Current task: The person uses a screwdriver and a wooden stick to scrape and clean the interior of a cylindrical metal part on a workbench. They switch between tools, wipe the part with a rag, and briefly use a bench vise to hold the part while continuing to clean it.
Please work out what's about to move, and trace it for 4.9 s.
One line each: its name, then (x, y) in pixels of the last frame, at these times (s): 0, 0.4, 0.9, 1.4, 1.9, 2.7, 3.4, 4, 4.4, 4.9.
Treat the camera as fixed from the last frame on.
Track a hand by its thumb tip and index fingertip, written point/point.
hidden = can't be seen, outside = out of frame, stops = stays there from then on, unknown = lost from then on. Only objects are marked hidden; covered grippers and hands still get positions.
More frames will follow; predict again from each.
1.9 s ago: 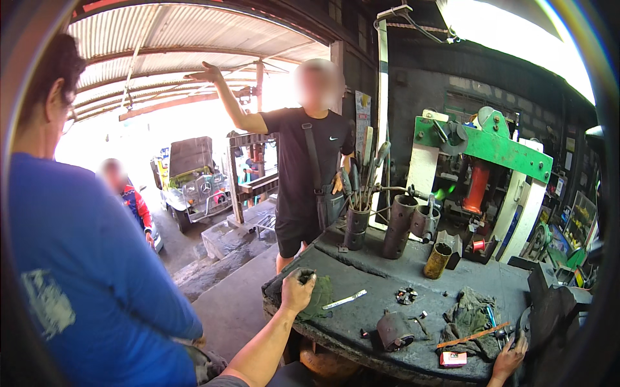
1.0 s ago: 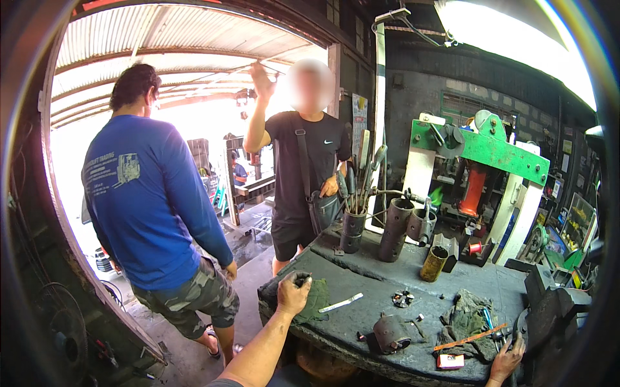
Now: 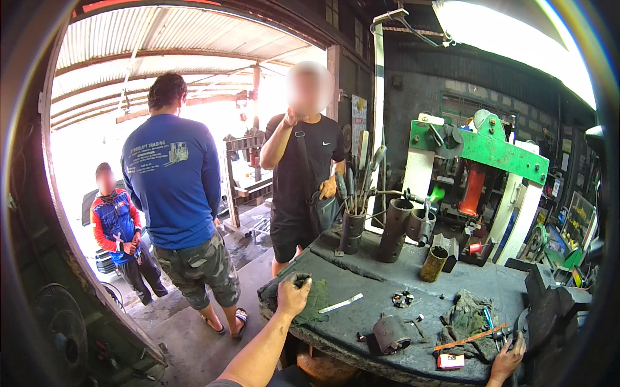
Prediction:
right hand: (513, 341)/(522, 334) (513, 341)/(521, 334) (512, 342)/(521, 334) (510, 338)/(520, 331) (512, 337)/(521, 329) (513, 336)/(521, 329) (512, 334)/(520, 328) (509, 343)/(516, 335) (468, 322)/(479, 301) (470, 313)/(475, 308)

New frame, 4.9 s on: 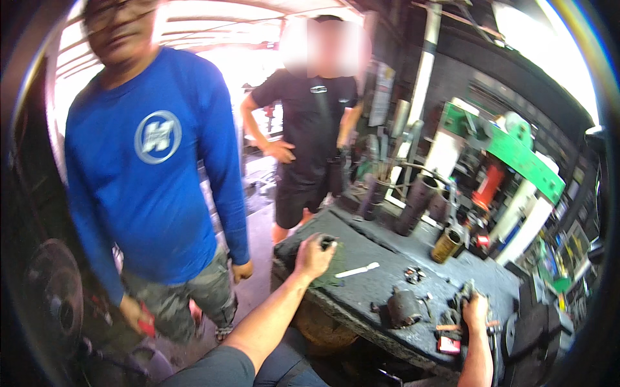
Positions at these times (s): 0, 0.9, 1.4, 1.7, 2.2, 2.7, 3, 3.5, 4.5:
small dark metal part: (326, 242) (375, 272) (394, 279) stops
crumpled greasy gray rag: (462, 306) (465, 306) (466, 304) (472, 298) (474, 297) (473, 297) (473, 298) (468, 299) (472, 314)
left hand: (335, 243)/(331, 238) (374, 280)/(376, 275) (403, 196)/(409, 185) (406, 160)/(402, 157) (401, 157)/(396, 155) (401, 157)/(397, 154) (402, 174)/(414, 156) (246, 297)/(243, 281) (314, 328)/(315, 308)
right hand: (466, 303)/(471, 300) (459, 298)/(464, 298) (456, 301)/(462, 300) (456, 299)/(462, 299) (456, 299)/(462, 300) (456, 299)/(462, 301) (462, 296)/(463, 297) (464, 292)/(468, 289) (481, 309)/(481, 304)

